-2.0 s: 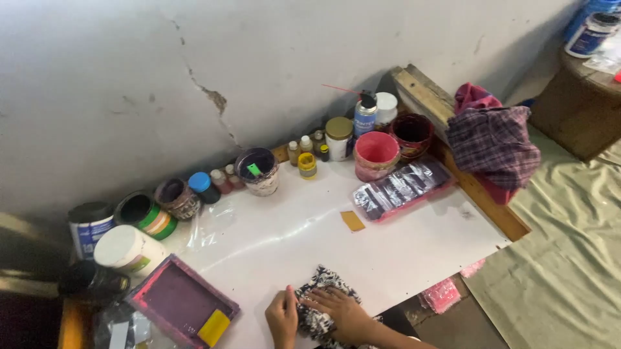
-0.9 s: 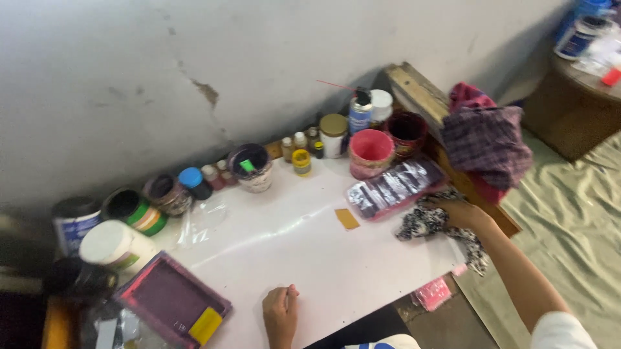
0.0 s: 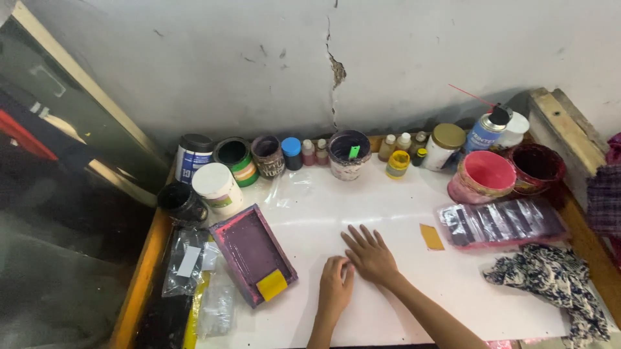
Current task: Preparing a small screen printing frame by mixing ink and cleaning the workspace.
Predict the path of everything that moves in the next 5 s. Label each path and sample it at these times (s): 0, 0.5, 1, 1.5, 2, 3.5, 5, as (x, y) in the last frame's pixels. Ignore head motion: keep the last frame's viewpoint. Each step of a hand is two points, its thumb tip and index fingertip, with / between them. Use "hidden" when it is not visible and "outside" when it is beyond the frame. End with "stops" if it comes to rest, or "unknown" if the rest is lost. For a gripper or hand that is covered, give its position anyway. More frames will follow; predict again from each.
tub of dark purple ink: (348, 155) (348, 155) (348, 170) (359, 229) (376, 259) (379, 263) (389, 245)
green-handled spatula: (353, 152) (353, 152) (353, 174) (365, 247) (387, 301) (397, 289) (407, 274)
left hand: (352, 266)/(350, 263) (338, 231)/(340, 233) (340, 229)/(337, 232) (376, 258)/(343, 224) (379, 274)/(346, 241) (378, 270)/(354, 246) (387, 246)/(371, 232)
right hand: (347, 253)/(343, 232) (340, 190)/(367, 173) (331, 187)/(354, 171) (356, 262)/(368, 246) (397, 298)/(410, 270) (394, 307)/(393, 290) (405, 289)/(404, 282)

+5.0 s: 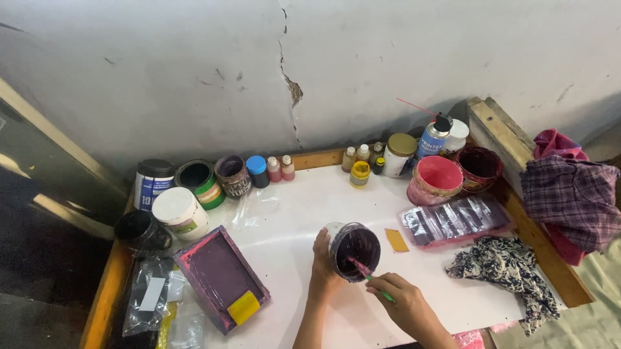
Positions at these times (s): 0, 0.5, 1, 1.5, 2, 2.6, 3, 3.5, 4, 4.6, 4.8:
tub of dark purple ink: (353, 251) (353, 252) (350, 248) (348, 247) (341, 243) (342, 242) (342, 242) (343, 241) (344, 241) (349, 242) (350, 243)
green-handled spatula: (369, 276) (377, 272) (367, 271) (375, 268) (379, 261) (385, 260) (387, 260) (388, 261) (376, 270) stops
left hand: (352, 253)/(334, 240) (351, 258)/(330, 238) (341, 251)/(325, 237) (342, 253)/(322, 236) (354, 263)/(318, 233) (352, 262)/(317, 231) (352, 261)/(317, 231) (353, 261)/(317, 232) stops
right hand: (370, 292)/(368, 285) (390, 268)/(381, 270) (386, 276)/(378, 273) (400, 275)/(389, 274) (415, 278)/(403, 272) (416, 285)/(408, 275) (417, 286)/(409, 276) (418, 289)/(410, 278) (398, 292)/(391, 283) stops

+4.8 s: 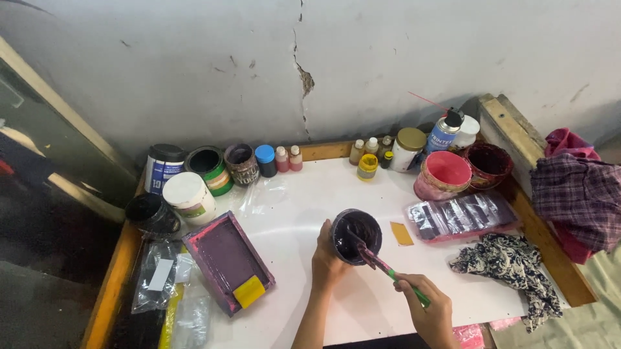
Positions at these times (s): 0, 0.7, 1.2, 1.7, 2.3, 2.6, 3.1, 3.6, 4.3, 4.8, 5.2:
tub of dark purple ink: (355, 237) (364, 246) (367, 248) (368, 249) (368, 249) (366, 248) (362, 241) (363, 243) (358, 246) stops
green-handled spatula: (382, 266) (380, 262) (396, 257) (397, 260) (396, 266) (394, 269) (381, 262) (383, 264) (380, 267) (380, 269) (386, 261)
left hand: (361, 256)/(327, 225) (353, 246)/(342, 229) (358, 249)/(346, 233) (360, 251)/(350, 235) (359, 250)/(349, 235) (355, 248)/(346, 234) (364, 266)/(346, 228) (364, 267)/(343, 229) (358, 264)/(333, 225) (367, 273)/(335, 226) (360, 260)/(335, 230)
right hand: (402, 285)/(396, 276) (388, 282)/(385, 271) (405, 275)/(401, 264) (407, 276)/(403, 266) (407, 278)/(401, 270) (410, 270)/(401, 270) (398, 263)/(389, 263) (399, 266)/(390, 266) (395, 270)/(386, 269) (396, 271)/(386, 272) (389, 277)/(387, 261)

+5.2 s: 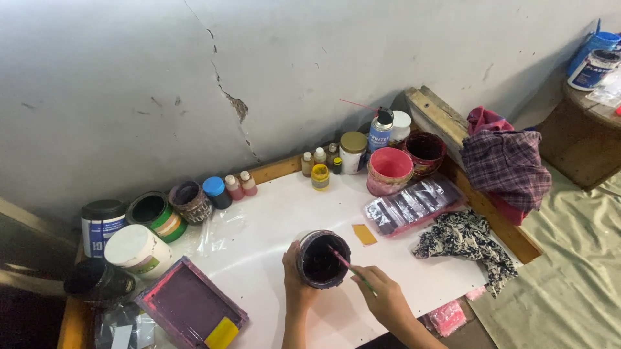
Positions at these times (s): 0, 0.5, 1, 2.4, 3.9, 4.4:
tub of dark purple ink: (322, 259) (323, 259) (325, 261) (324, 261) (305, 250) (307, 250)
green-handled spatula: (349, 267) (346, 275) (336, 279) (344, 273) (347, 261) (351, 260)
left hand: (328, 270)/(296, 247) (334, 274)/(297, 248) (331, 272)/(300, 249) (330, 273)/(297, 249) (325, 263)/(284, 246) (322, 260)/(285, 245)
right hand: (354, 281)/(350, 266) (352, 287)/(347, 274) (343, 295)/(337, 280) (353, 272)/(348, 269) (379, 269)/(368, 265) (382, 276)/(373, 266)

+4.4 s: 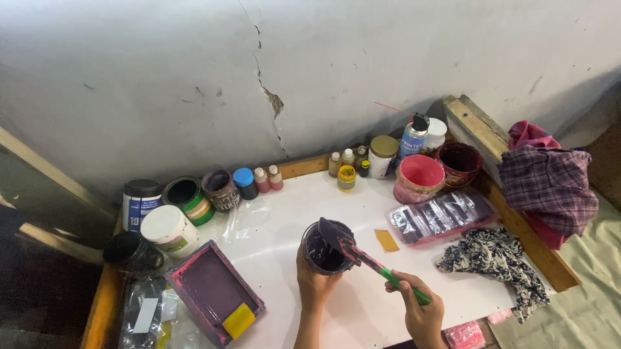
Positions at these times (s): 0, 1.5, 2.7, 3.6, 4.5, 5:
tub of dark purple ink: (328, 248) (340, 253) (352, 263) stops
green-handled spatula: (373, 264) (366, 274) (372, 278) (380, 277) (381, 269) (389, 273)
left hand: (342, 260)/(307, 241) (350, 269)/(312, 242) (344, 269)/(330, 251) (348, 268)/(334, 253) (344, 265)/(326, 251) (346, 265)/(332, 252)
right hand: (404, 284)/(394, 272) (378, 290)/(373, 278) (377, 286)/(371, 276) (390, 285)/(384, 275) (390, 283)/(385, 269) (397, 283)/(392, 270)

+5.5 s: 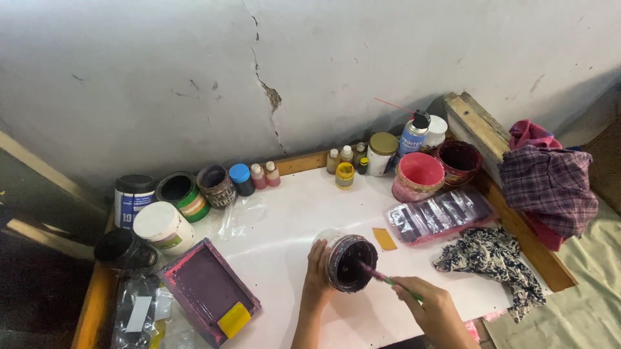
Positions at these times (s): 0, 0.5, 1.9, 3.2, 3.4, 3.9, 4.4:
tub of dark purple ink: (349, 262) (350, 262) (339, 254) (330, 248) (330, 248) (332, 248) (345, 257)
green-handled spatula: (385, 279) (393, 276) (356, 269) (379, 254) (380, 254) (386, 255) (384, 266)
left hand: (342, 264)/(329, 250) (345, 264)/(329, 250) (339, 259)/(313, 245) (352, 269)/(312, 239) (352, 268)/(312, 238) (352, 270)/(312, 238) (363, 278)/(319, 245)
right hand: (397, 292)/(391, 279) (407, 290)/(401, 275) (378, 275)/(368, 274) (417, 278)/(407, 268) (419, 280)/(410, 269) (423, 285)/(414, 272) (398, 270)/(394, 264)

